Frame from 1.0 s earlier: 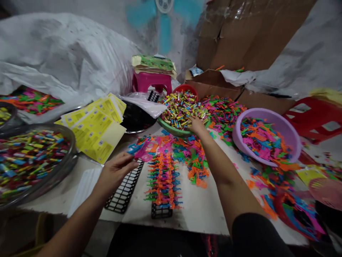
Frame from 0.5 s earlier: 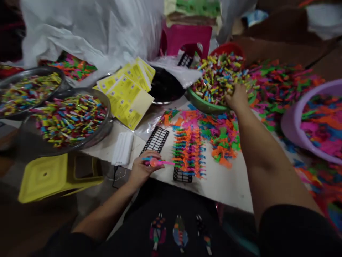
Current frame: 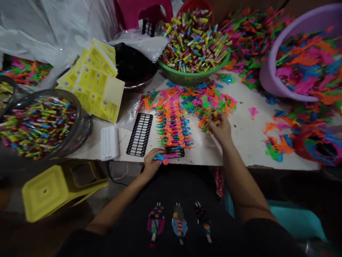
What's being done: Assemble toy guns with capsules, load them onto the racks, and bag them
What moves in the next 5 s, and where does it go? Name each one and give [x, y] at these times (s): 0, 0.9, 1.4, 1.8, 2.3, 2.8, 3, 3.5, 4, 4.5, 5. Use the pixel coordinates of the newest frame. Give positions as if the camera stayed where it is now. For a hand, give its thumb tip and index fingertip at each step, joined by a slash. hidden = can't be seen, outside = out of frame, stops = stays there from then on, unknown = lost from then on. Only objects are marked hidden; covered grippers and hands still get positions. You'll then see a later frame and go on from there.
bunch of pink, blue and orange toy guns: [166, 156] [171, 150] [172, 148] [177, 147] stops
handful of colorful capsules: hidden [197, 130] [196, 131] [202, 131] [215, 140] [211, 150] [213, 153] [222, 147] [210, 151] [207, 154] [204, 156]
left hand: [164, 157]/[165, 153] [167, 151]/[164, 150] [169, 150]/[165, 152] [171, 158]/[169, 155] [210, 157]/[210, 149] [211, 160]/[208, 144] [212, 163]/[212, 153] [206, 157]/[205, 153] [209, 158]/[207, 157] [207, 156]/[207, 156] [209, 163]/[208, 159]

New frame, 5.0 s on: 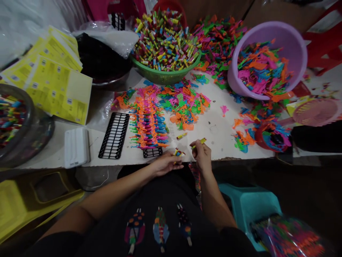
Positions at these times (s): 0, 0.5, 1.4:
single yellow capsule: [181, 136] [181, 136] [187, 141]
left hand: [183, 159]/[183, 155] [183, 158]/[183, 154] [180, 151]/[178, 149]
right hand: [195, 142]/[189, 148] [192, 144]/[186, 151] [183, 141]/[181, 141]

